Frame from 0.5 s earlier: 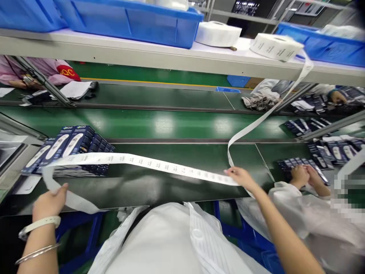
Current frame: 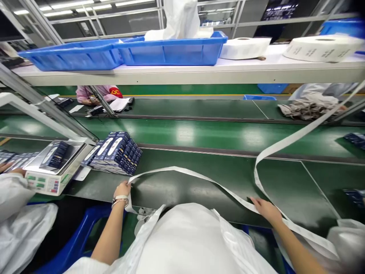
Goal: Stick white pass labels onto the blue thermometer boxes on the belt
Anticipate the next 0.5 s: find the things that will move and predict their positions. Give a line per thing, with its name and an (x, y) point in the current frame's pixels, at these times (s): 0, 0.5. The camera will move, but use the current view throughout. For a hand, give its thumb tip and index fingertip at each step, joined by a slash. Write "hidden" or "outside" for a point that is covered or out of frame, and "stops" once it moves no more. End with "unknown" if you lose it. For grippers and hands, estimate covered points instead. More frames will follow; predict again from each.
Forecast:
long white label strip: (191, 174) (196, 182)
right hand: (251, 198)/(254, 204) (241, 187)/(246, 186)

